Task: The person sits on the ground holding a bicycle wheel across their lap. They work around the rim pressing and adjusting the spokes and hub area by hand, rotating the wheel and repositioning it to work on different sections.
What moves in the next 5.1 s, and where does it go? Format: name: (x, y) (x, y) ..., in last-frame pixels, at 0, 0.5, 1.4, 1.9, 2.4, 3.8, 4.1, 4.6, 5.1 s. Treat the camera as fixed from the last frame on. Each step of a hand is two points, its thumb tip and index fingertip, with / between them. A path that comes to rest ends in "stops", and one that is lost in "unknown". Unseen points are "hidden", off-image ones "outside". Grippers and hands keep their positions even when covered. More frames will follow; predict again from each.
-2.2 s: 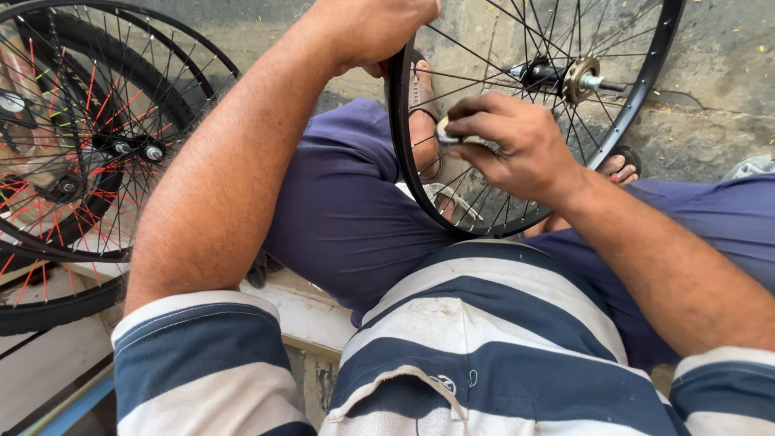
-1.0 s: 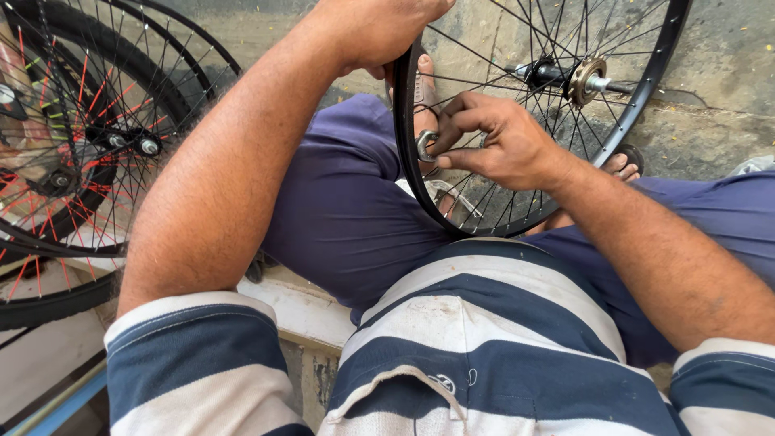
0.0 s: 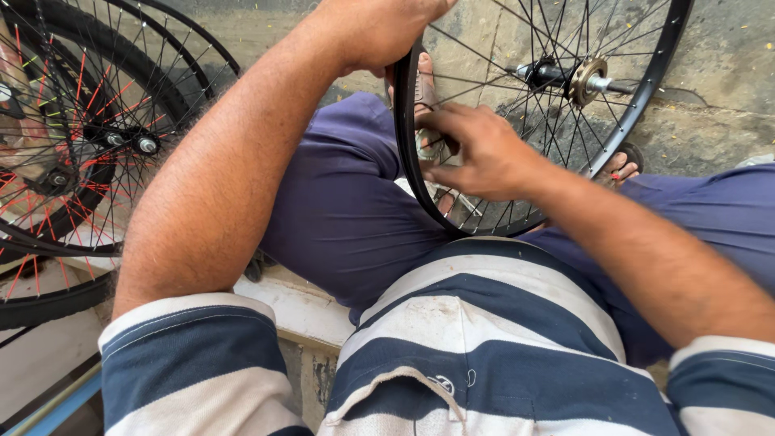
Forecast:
small metal spoke wrench: (430, 144) (429, 150) (455, 135) (420, 124) (427, 127) (429, 133) (428, 132) (439, 162) (427, 116)
left hand: (441, 16)/(446, 18) (440, 17)/(445, 22) (430, 9)/(422, 11) outside/(426, 23) outside/(431, 8) outside/(429, 18) outside/(431, 22) outside outside
right hand: (431, 170)/(426, 130) (422, 166)/(426, 134) (454, 162)/(460, 142) (428, 133)/(426, 119) (426, 144)/(432, 116) (422, 142)/(418, 115) (424, 134)/(428, 108) (445, 182)/(450, 166) (438, 122)/(436, 108)

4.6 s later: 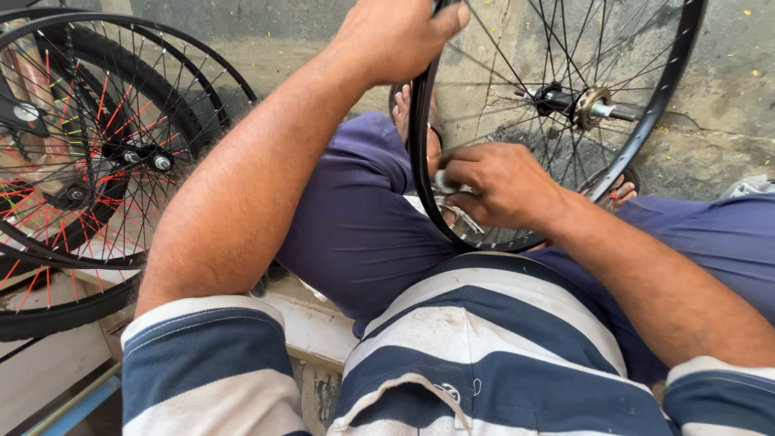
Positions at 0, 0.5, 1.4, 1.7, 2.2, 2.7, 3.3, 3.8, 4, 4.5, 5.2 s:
small metal spoke wrench: (446, 182) (434, 138) (441, 139) (443, 142) (443, 131) (445, 135) (460, 179) (443, 137) (446, 141) (442, 142) (448, 137)
left hand: (464, 15)/(444, 4) (462, 22)/(443, 32) (465, 21)/(442, 30) (468, 9)/(431, 21) outside/(437, 23) (465, 1)/(433, 20) (454, 32)/outside (470, 15)/(435, 13) (472, 6)/(435, 15) (471, 5)/(431, 20) outside/(430, 20)
right hand: (452, 201)/(456, 186) (445, 144)/(443, 131) (440, 162)/(447, 140) (439, 156)/(435, 130) (444, 156)/(450, 133) (443, 149)/(439, 121) (460, 192)/(461, 174) (447, 141)/(443, 129) (439, 154)/(443, 126) (443, 156)/(442, 124) (438, 149)/(442, 119)

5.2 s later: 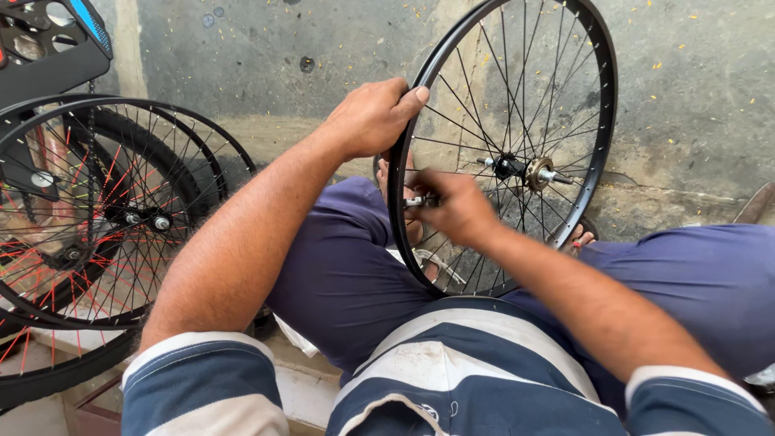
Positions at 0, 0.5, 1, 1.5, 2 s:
small metal spoke wrench: (419, 201) (417, 204) (414, 206) (417, 204) (414, 218)
left hand: (424, 91)/(400, 112) (425, 93)/(406, 107) (428, 94)/(407, 107) (426, 93)/(404, 110) (422, 105)/(403, 92)
right hand: (412, 211)/(414, 187) (411, 215)/(421, 198) (416, 214)/(420, 197) (411, 219)/(406, 198) (415, 225)/(415, 214)

